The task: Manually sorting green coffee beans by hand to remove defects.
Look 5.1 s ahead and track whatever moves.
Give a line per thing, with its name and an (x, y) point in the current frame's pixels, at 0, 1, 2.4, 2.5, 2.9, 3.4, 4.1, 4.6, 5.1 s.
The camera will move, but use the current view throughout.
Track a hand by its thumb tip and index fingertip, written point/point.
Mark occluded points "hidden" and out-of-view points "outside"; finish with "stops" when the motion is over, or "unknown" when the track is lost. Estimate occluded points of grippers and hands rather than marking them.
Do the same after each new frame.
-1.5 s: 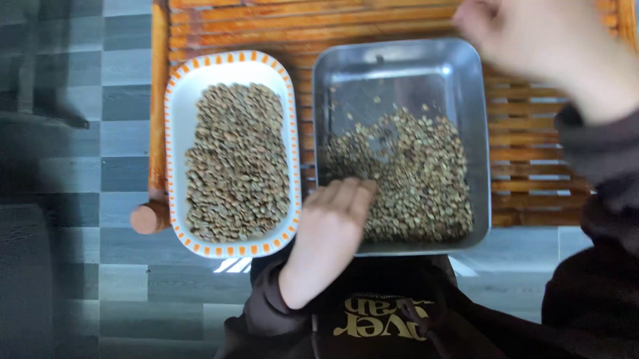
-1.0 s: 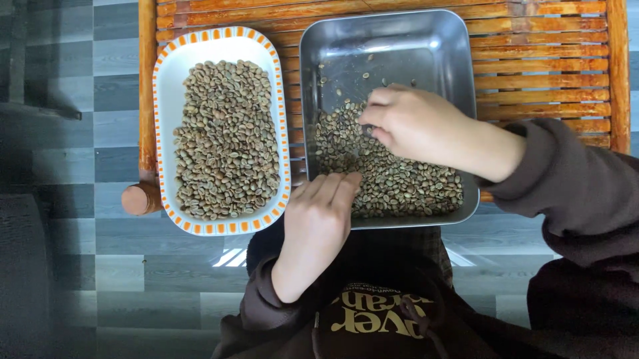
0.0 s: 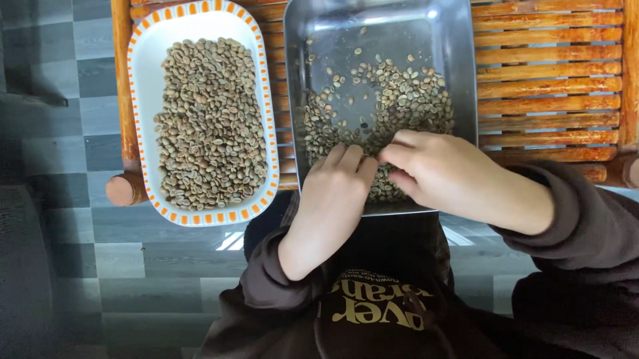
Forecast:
left hand: (362, 181)/(366, 169) (353, 164)/(357, 165) (251, 166)/(242, 155) (251, 166)/(244, 158) (256, 166)/(254, 161) (372, 177)/(372, 162) (286, 162)/(292, 149) (236, 167)/(224, 154) (316, 170)/(317, 156)
right hand: (397, 173)/(395, 166) (396, 166)/(394, 165) (373, 129)/(347, 117) (367, 137)/(342, 121) (380, 176)/(360, 171) (402, 164)/(399, 156) (430, 103)/(416, 106) (378, 148)/(366, 157) (367, 155)/(357, 164)

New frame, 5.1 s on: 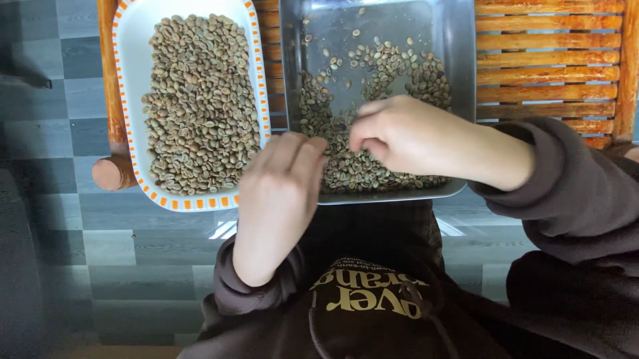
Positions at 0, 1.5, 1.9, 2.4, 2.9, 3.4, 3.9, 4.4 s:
left hand: (319, 157)/(321, 143) (251, 152)/(261, 136) (275, 143)/(274, 127) (359, 145)/(363, 138) (361, 138)/(364, 138) (363, 180)/(359, 170) (354, 175)/(352, 167) (370, 145)/(377, 128)
right hand: (370, 144)/(360, 153) (386, 152)/(381, 154) (386, 154)/(384, 155) (393, 114)/(386, 116) (387, 127)/(381, 125) (332, 98)/(313, 98) (450, 123)/(461, 123) (495, 147)/(483, 118)

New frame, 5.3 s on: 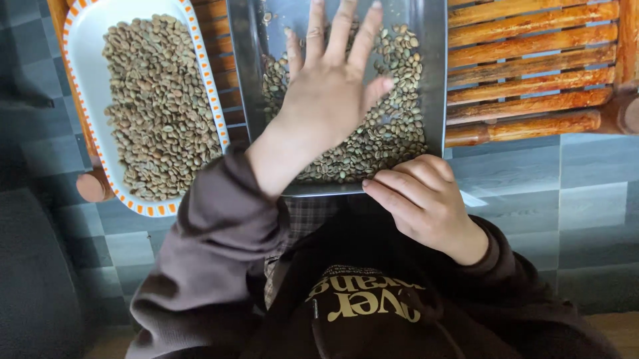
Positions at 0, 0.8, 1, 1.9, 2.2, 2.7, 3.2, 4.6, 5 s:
left hand: (390, 77)/(372, 7) (284, 167)/(302, 144) (248, 167)/(255, 146) (244, 168)/(238, 155) (284, 171)/(282, 153) (273, 175)/(275, 154) (263, 174)/(264, 153) (290, 158)/(288, 150) (291, 157)/(289, 150)
right hand: (377, 190)/(365, 181) (378, 180)/(369, 179) (379, 166)/(367, 152) (352, 137)/(308, 138) (337, 151)/(325, 136) (337, 160)/(327, 162) (321, 164)/(316, 163) (347, 143)/(343, 145) (323, 108)/(318, 109)

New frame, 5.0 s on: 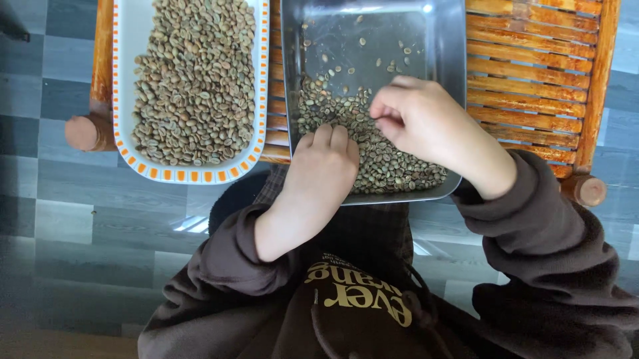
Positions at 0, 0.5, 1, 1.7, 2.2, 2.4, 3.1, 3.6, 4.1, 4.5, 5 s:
left hand: (343, 157)/(341, 150) (298, 141)/(309, 133) (287, 125)/(301, 112) (275, 125)/(297, 96) (263, 124)/(284, 89) (271, 124)/(293, 89) (204, 105)/(206, 65) (275, 125)/(280, 121) (335, 151)/(339, 143) (338, 150)/(343, 145) (310, 142)/(312, 133)
right hand: (383, 121)/(380, 119) (388, 134)/(380, 135) (343, 151)/(329, 149) (367, 134)/(358, 141) (337, 152)/(337, 151) (362, 129)/(364, 130) (386, 100)/(352, 83) (427, 133)/(400, 141) (374, 154)/(371, 148) (384, 144)/(382, 146) (364, 147)/(357, 148)

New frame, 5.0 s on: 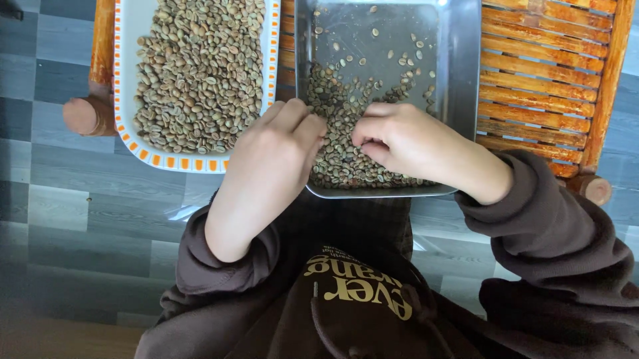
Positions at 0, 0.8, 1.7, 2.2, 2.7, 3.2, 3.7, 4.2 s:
left hand: (316, 138)/(318, 128) (366, 159)/(366, 152) (349, 152)/(359, 139) (358, 145)/(364, 128) (341, 139)/(374, 116) (354, 139)/(358, 133) (344, 129)/(349, 101) (291, 103)/(319, 80)
right hand: (367, 145)/(360, 145) (416, 140)/(407, 139) (414, 142)/(404, 142) (395, 156)/(391, 155) (386, 153)/(383, 152) (386, 149)/(379, 146) (382, 154)/(380, 153) (359, 158)/(358, 155)

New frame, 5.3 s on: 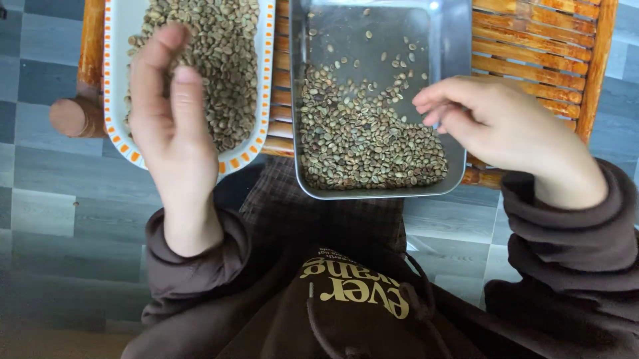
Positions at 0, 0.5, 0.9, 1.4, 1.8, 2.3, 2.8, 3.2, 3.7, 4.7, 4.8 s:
small handful of green coffee beans: hidden hidden hidden hidden hidden hidden hidden hidden (384, 155) (403, 155) (410, 154)
left hand: (188, 74)/(179, 32) (279, 105)/(280, 86) (359, 149)/(366, 138) (362, 153)/(365, 148) (351, 135)/(365, 126) (266, 114)/(271, 103) (295, 119)/(292, 101) (323, 123)/(316, 113) (363, 162)/(371, 148) (357, 141)/(370, 143) (312, 121)/(326, 128)
right hand: (454, 115)/(422, 106) (392, 142)/(363, 142) (428, 167)/(423, 145) (401, 194)/(402, 192) (411, 193)/(409, 192) (431, 190)/(434, 183) (425, 83)/(423, 59) (370, 137)/(359, 131) (384, 160)/(379, 148) (409, 149)/(396, 129) (425, 142)/(404, 123)

